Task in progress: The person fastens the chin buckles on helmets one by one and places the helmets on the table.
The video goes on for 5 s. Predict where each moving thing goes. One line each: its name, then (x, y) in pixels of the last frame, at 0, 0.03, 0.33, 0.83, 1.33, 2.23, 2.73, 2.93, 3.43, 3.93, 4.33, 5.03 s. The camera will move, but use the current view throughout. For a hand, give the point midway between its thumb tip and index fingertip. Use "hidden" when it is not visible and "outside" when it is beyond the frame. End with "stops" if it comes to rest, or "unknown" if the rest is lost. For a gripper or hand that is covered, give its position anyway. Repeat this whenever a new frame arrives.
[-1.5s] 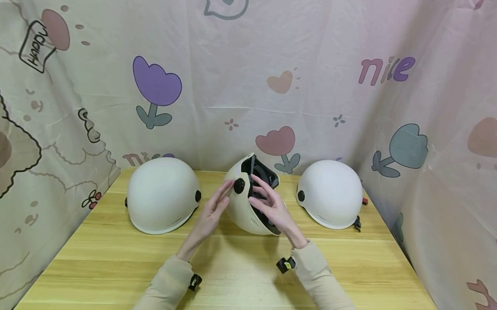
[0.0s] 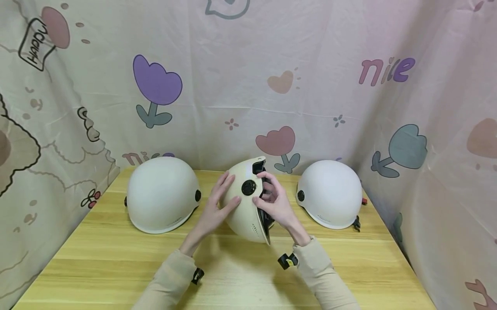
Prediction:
cream helmet: (248, 199) (249, 199) (246, 199) (243, 197) (246, 198) (259, 198) (261, 197) (262, 197) (263, 197) (266, 192) (268, 193) (260, 197)
left hand: (232, 188) (232, 188) (231, 186) (226, 183) (228, 184) (239, 185) stops
right hand: (250, 189) (250, 189) (252, 188) (259, 187) (264, 187) (282, 185) (277, 184) (279, 185) (278, 183) (286, 181) (293, 184) (286, 190)

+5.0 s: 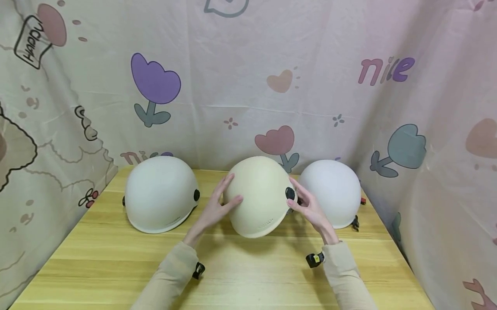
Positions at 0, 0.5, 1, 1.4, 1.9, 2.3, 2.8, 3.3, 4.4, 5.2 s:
cream helmet: (259, 196) (259, 197) (259, 201) (257, 204) (254, 204) (252, 203) (249, 201) (241, 196) (235, 193) (236, 193)
right hand: (285, 190) (284, 189) (282, 193) (277, 199) (276, 199) (274, 198) (270, 195) (260, 189) (255, 186) (256, 186)

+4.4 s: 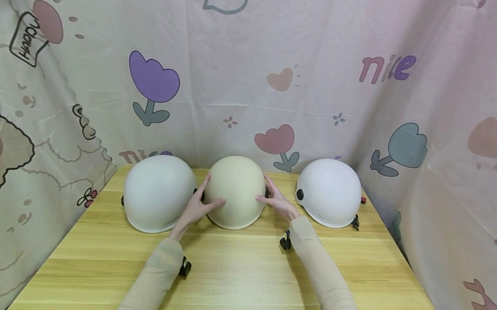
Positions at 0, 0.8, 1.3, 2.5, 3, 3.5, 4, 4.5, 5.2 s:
right hand: (255, 186) (256, 185) (257, 185) (262, 186) (273, 188) (297, 189) (322, 185) (336, 181) (334, 180)

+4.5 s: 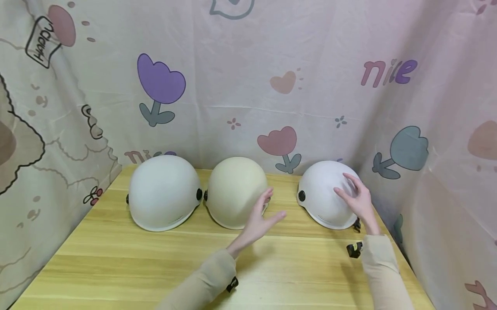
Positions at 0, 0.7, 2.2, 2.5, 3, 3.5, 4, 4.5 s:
white helmet: (330, 195) (328, 196) (314, 206) (312, 206) (312, 209) (310, 212) stops
left hand: (274, 201) (283, 202) stops
right hand: (337, 183) (336, 181) (328, 187) (328, 186) (326, 189) stops

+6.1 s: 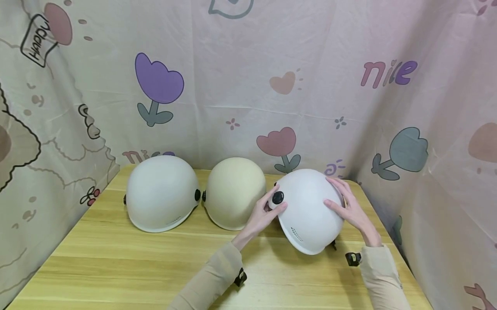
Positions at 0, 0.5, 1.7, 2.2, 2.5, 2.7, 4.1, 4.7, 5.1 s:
left hand: (278, 195) (276, 192) (282, 187) (283, 186) (283, 187) (287, 187) (283, 194) (280, 198) (278, 206)
right hand: (324, 192) (324, 191) (325, 189) (326, 187) (325, 187) (326, 187) (325, 183) (328, 184) (332, 183)

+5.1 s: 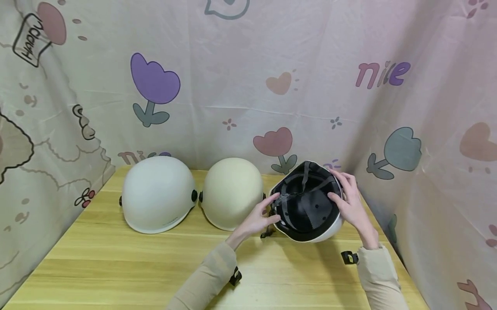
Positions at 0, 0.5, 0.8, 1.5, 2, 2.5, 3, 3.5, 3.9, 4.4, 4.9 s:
white helmet: (308, 201) (304, 202) (304, 206) (302, 207) stops
left hand: (275, 206) (269, 202) (270, 198) (272, 198) (269, 196) stops
right hand: (328, 183) (331, 193) (333, 201) (329, 209) (319, 203) (309, 201) (305, 200) (303, 202) (302, 203) (304, 204) (309, 203)

